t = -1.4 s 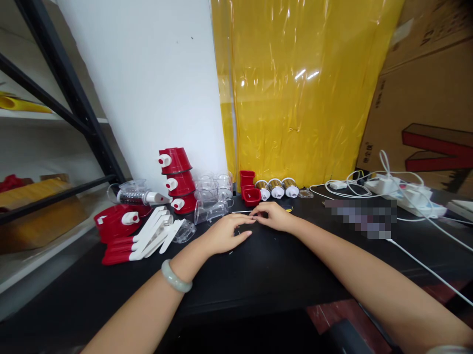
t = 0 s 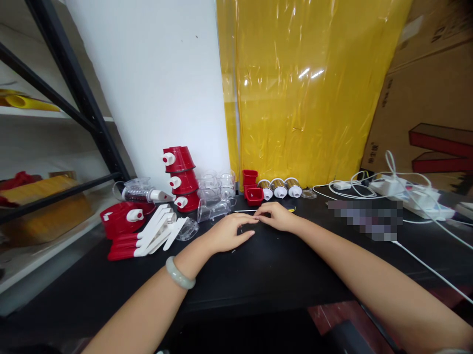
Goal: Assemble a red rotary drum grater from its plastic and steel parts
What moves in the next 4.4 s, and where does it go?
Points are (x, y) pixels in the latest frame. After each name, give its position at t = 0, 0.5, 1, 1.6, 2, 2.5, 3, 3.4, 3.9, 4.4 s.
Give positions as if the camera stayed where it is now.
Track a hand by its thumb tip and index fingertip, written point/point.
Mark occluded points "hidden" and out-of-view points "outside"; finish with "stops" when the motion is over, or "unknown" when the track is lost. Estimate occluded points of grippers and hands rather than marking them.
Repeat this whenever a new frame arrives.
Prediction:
clear plastic grater housing: (214, 207) (214, 207) (214, 207) (214, 207) (215, 209) (216, 199) (237, 208) (246, 206) (242, 208) (225, 193)
left hand: (253, 233)/(262, 223) (189, 179)/(190, 181) (159, 162)/(127, 143) (184, 157)/(163, 144) (218, 194)/(215, 191) (209, 183)/(207, 185) (214, 189)/(212, 200) (222, 197)/(217, 186) (240, 217)/(233, 190) (235, 211)/(224, 195)
right hand: (256, 218)/(254, 220) (261, 211)/(262, 214) (263, 206)/(266, 215) (265, 205)/(268, 214) (265, 206)/(268, 214) (266, 205)/(268, 212) (258, 226)/(262, 186) (258, 219)/(265, 192) (262, 204)/(259, 192) (305, 173)/(306, 170)

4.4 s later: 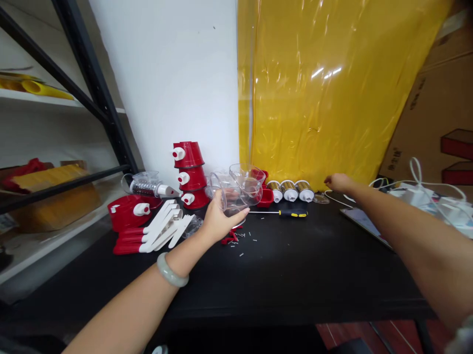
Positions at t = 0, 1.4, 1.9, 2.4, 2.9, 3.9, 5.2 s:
clear plastic grater housing: (235, 192) (242, 205) (241, 207) (233, 201) (236, 199) (233, 199) (241, 203)
small clear plastic mounting plate: (321, 198) hidden (250, 169) (246, 169) (244, 177) (243, 181) (264, 167)
left hand: (246, 212)/(234, 195) (246, 224)/(245, 207) (244, 224)/(246, 208) (236, 214)/(238, 204) (243, 215)/(233, 198) (242, 213)/(231, 194) (239, 219)/(238, 201)

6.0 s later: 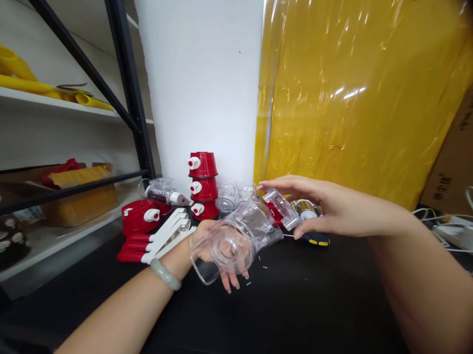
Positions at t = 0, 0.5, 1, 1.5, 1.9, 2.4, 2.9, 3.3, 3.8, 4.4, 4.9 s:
clear plastic grater housing: (235, 243) (237, 245) (235, 244) (247, 228) (250, 222) (254, 218) (252, 216) (260, 215) (303, 228) (291, 231) (283, 228)
small clear plastic mounting plate: (282, 209) (272, 220) (270, 221) (271, 210) (269, 207) (267, 198) (267, 196) (272, 197) (309, 207) (293, 213) (284, 210)
left hand: (222, 221)/(245, 262) (223, 223)/(240, 262) (225, 223)/(247, 264) (228, 221)/(254, 231) (234, 224)/(254, 225) (245, 225)/(252, 213) (248, 228)/(247, 213) (258, 234)/(248, 210) (264, 247)/(254, 221) (270, 270)/(266, 262) (268, 266)/(266, 266)
right hand: (296, 241)/(262, 187) (288, 249)/(253, 199) (290, 250)/(253, 197) (276, 205)/(255, 181) (274, 203)/(252, 187) (278, 200)/(255, 181) (279, 195)/(258, 174) (277, 210)/(261, 171) (307, 220)/(290, 195) (296, 231)/(283, 207) (286, 228)/(273, 203)

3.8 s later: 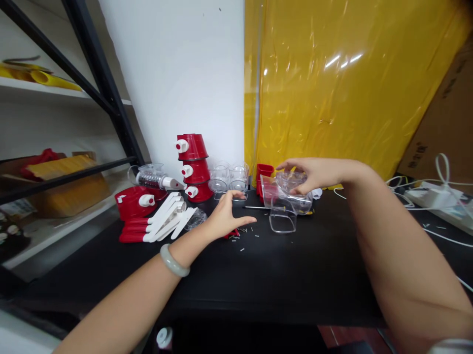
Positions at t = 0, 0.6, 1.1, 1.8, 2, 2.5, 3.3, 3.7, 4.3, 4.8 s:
clear plastic grater housing: (285, 199) (276, 203) (269, 201) (256, 199) stops
small clear plastic mounting plate: (293, 181) (279, 187) (271, 186) (265, 188) stops
black and yellow screwdriver: (284, 209) (284, 209) (284, 209) (284, 209) (283, 209) (305, 204) (327, 227) (325, 224) stops
left hand: (254, 220)/(244, 198) (259, 238)/(257, 232) (258, 236)/(256, 235) (241, 224)/(238, 226) (240, 217)/(243, 215) (237, 200)/(242, 201) (245, 209)/(250, 198) stops
right hand: (291, 193)/(277, 172) (282, 203)/(271, 183) (273, 202)/(262, 181) (299, 184)/(297, 184) (297, 213)/(295, 207) (322, 211)/(321, 209) (361, 242)/(349, 222) (357, 240)/(349, 220) stops

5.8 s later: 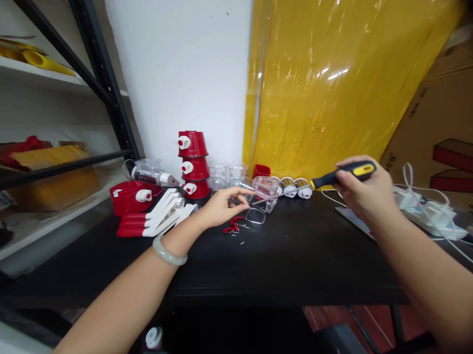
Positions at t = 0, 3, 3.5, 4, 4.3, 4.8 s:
clear plastic grater housing: (261, 196) (234, 189) (233, 189) (232, 189) stops
small clear plastic mounting plate: (266, 185) (247, 185) (246, 186) (245, 187) stops
black and yellow screwdriver: (313, 184) hidden hidden (289, 148) (286, 150) (287, 157)
small steel screw: (250, 205) hidden hidden (248, 194) (246, 187) hidden
left hand: (248, 207)/(253, 195) (237, 194)/(221, 184) (238, 196)/(221, 183) (236, 197)/(220, 183) stops

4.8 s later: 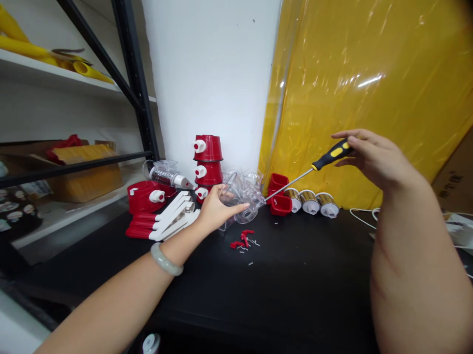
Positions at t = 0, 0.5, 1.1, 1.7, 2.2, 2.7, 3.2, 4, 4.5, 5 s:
black and yellow screwdriver: (313, 167) (314, 173) (313, 179) (313, 178) (316, 182) (314, 181) (312, 179) (314, 181) (315, 180) (312, 178)
right hand: (345, 140)/(336, 140) (341, 143)/(335, 146) (337, 143)/(331, 153) (340, 151)/(339, 146) (337, 157)/(336, 155) (333, 150)/(332, 156) (330, 151)/(331, 154) (332, 156)/(337, 161) (332, 155)/(336, 162) (329, 154)/(342, 170)

